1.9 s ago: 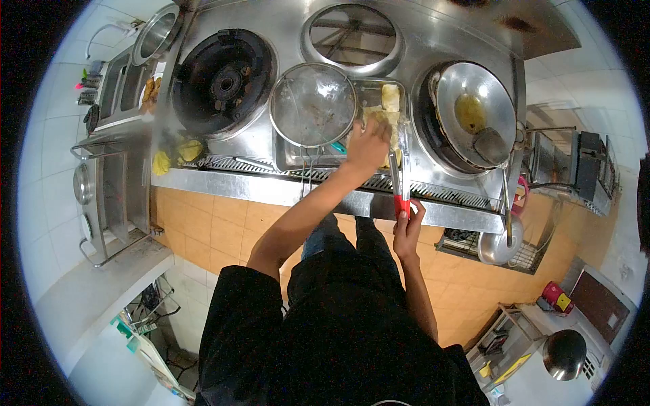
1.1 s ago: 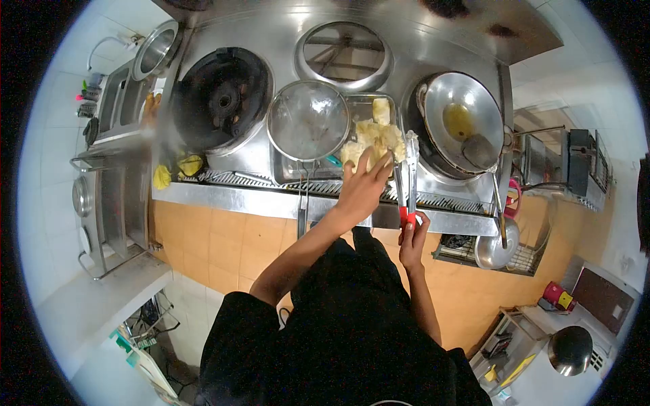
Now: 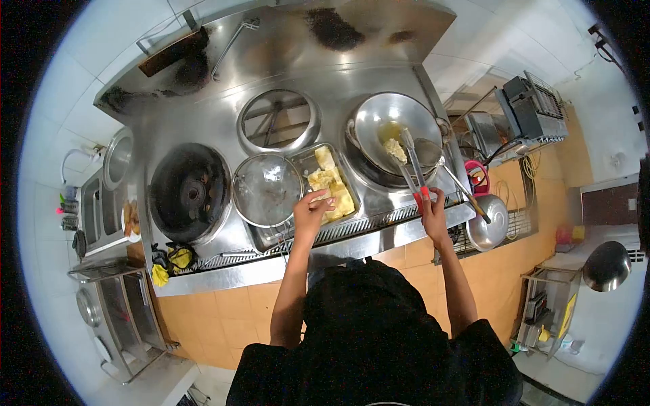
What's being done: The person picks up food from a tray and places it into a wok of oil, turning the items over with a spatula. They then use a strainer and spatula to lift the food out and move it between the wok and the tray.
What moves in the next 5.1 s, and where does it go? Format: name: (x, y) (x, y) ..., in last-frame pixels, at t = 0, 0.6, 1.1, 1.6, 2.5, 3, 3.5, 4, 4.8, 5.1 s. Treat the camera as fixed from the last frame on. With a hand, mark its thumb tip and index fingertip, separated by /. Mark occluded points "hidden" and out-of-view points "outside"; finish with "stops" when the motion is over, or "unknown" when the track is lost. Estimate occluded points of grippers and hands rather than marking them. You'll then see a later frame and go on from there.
metal tongs with red handles: (412, 167) (417, 149) (424, 153) (420, 161) (379, 206) (369, 219) (366, 216) (368, 235) (383, 209) (384, 210)
piece of yellow battered food: (395, 151) (390, 136) (394, 138) stops
left hand: (330, 198)/(327, 189) (322, 204)/(317, 195) (325, 206)/(319, 197) (336, 203)/(327, 197) (318, 203)/(321, 208) (319, 223)/(319, 227) (289, 245)/(291, 238) (316, 201)/(320, 191) (313, 172)/(313, 171) (313, 168)/(317, 161)
right hand: (426, 193)/(428, 189) (430, 152)/(426, 157) (437, 156)/(431, 161) (433, 179)/(430, 179) (399, 237)/(403, 220) (394, 243)/(402, 219) (381, 248)/(379, 238) (384, 266)/(378, 260) (404, 243)/(398, 232) (405, 241)/(399, 232)

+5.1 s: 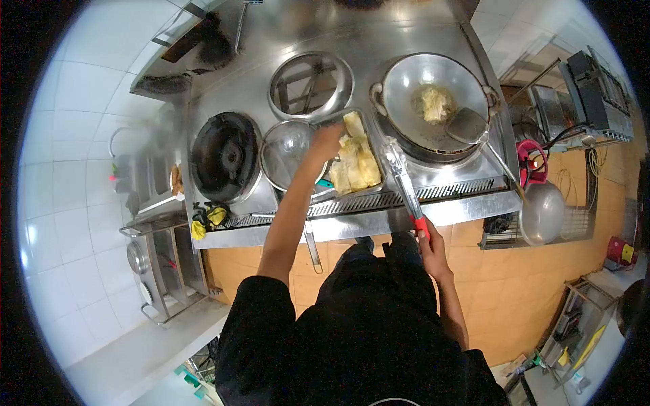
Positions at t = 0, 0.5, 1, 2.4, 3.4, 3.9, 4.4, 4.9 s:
metal tongs with red handles: (405, 188) (389, 185) (379, 201) (367, 199) stops
left hand: (336, 136)/(342, 128) (332, 183)/(328, 179) (312, 210)/(317, 210) (303, 222)/(307, 209) (423, 249)/(434, 203) (484, 251)/(483, 214) (481, 215)/(475, 203) (310, 232)/(294, 226)
right hand: (419, 228)/(418, 215) (403, 225)/(401, 212) (385, 240)/(391, 227) (376, 229)/(389, 212) (455, 207)/(453, 172) (508, 186)/(496, 173) (493, 195)/(491, 177) (382, 223)/(397, 199)

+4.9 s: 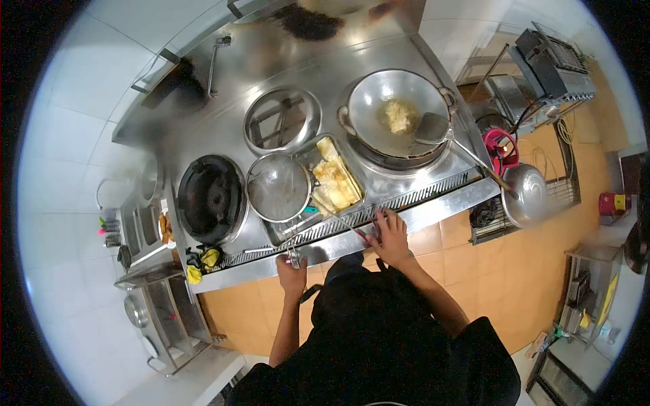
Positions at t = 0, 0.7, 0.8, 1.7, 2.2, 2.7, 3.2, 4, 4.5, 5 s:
round wire mesh strainer: (278, 188) (282, 191) (281, 191) (330, 118) (360, 75) (370, 81) (371, 83) (374, 87) (378, 87) (384, 79)
long-handled metal wok spatula: (467, 152) (467, 152) (467, 152) (462, 153) (470, 134) (470, 114) (455, 126) (447, 113) (465, 120) (451, 125)
left hand: (303, 257)/(288, 254) (298, 272)/(296, 277) (297, 273)/(295, 279) (348, 226)/(344, 237) (339, 168)/(336, 172) (331, 166)/(328, 163) (329, 162)/(327, 159) (335, 167)/(331, 163) (335, 165)/(333, 161) (341, 153)/(338, 149)
right hand: (370, 234)/(380, 209) (449, 200)/(467, 182) (458, 195)/(476, 176) (495, 182)/(503, 181) (504, 177)/(509, 173) (499, 107)/(511, 114) (485, 117)/(496, 120) (484, 118)/(481, 119) (505, 116)/(504, 119) (483, 121)/(490, 120)

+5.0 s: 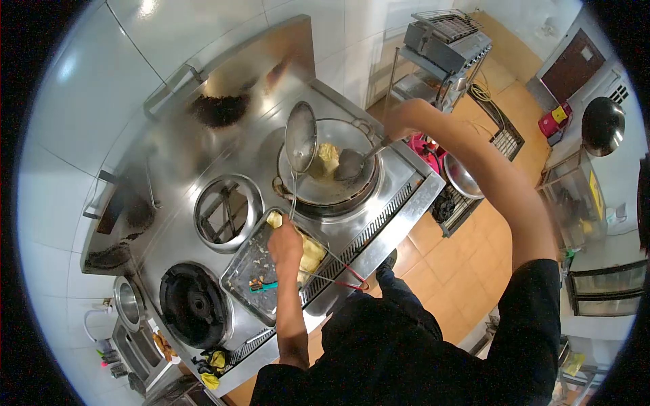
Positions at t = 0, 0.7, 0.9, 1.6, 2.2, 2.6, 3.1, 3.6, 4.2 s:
piece of yellow battered food: (328, 156) (325, 156) (326, 158) (309, 172) (324, 168) (334, 166) (323, 164) (328, 158) hidden
round wire mesh strainer: (301, 137) (307, 142) (297, 143) (281, 136) (281, 135) (289, 139) (296, 137) (296, 134) (302, 139)
long-handled metal wok spatula: (373, 152) (366, 164) (366, 164) (351, 148) (353, 172) (368, 156) (366, 170) (368, 174) (372, 177)
left hand: (290, 222)/(286, 218) (288, 228)/(286, 221) (284, 229)/(280, 226) (275, 226)/(272, 224) (277, 225)/(274, 223) (285, 226)/(281, 224) (289, 223)/(283, 217) (288, 221)/(282, 216) (296, 225)/(291, 223)
right hand: (399, 135)/(404, 130) (406, 164)/(396, 165) (409, 163)/(396, 162) (385, 139)/(379, 142) (387, 172)/(378, 170) (411, 160)/(389, 155) (403, 179)/(388, 174) (398, 185)/(392, 183) (399, 190)/(397, 188)

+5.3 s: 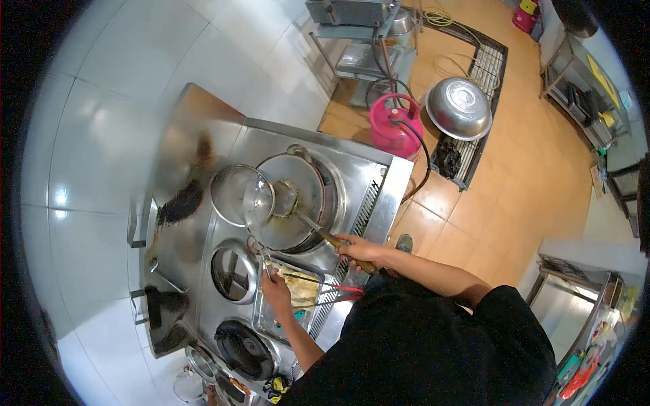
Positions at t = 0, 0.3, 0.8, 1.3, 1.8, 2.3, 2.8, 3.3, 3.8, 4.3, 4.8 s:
piece of yellow battered food: (284, 202) (284, 203) (285, 205) (285, 205) (279, 223) (279, 216) (279, 216) (280, 218) (278, 217) (279, 215) (277, 222)
round wire mesh strainer: (242, 196) (240, 198) (244, 198) (244, 208) (242, 212) (241, 215) (251, 216) (246, 217) (246, 214) (246, 211) (244, 217)
long-handled metal wok spatula: (313, 225) (313, 218) (319, 200) (317, 193) (311, 214) (308, 206) (311, 207) (310, 210) (310, 210) (312, 206) (313, 197)
left hand: (273, 271)/(274, 269) (275, 274)/(270, 270) (277, 273)/(275, 272) (279, 281)/(273, 276) (280, 285)/(275, 282) (280, 288)/(278, 285) (286, 288)/(282, 285) (281, 288)/(279, 286) (280, 285)/(274, 281) stops
right hand: (336, 248)/(332, 238) (346, 249)/(341, 230) (358, 238)/(349, 213) (356, 236)/(340, 209) (351, 247)/(335, 224) (351, 246)/(335, 220) (353, 243)/(340, 222) (349, 244)/(335, 220) (348, 243)/(335, 221) (349, 240)/(335, 217) (350, 235)/(339, 212)

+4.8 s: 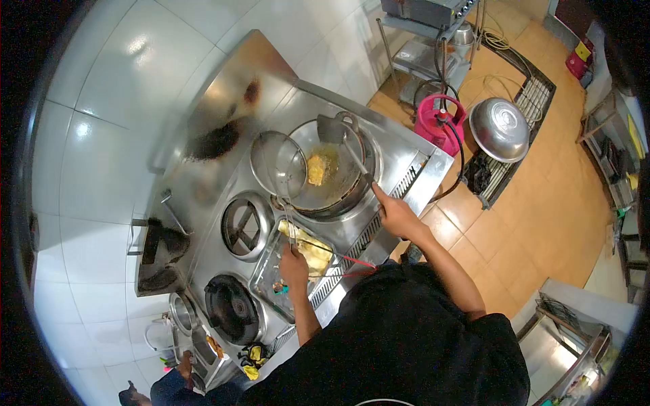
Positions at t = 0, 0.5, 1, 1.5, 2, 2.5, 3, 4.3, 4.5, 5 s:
long-handled metal wok spatula: (357, 160) (358, 163) (355, 159) (354, 160) (355, 162) (357, 164) (354, 166) (347, 170) (358, 159) (349, 173)

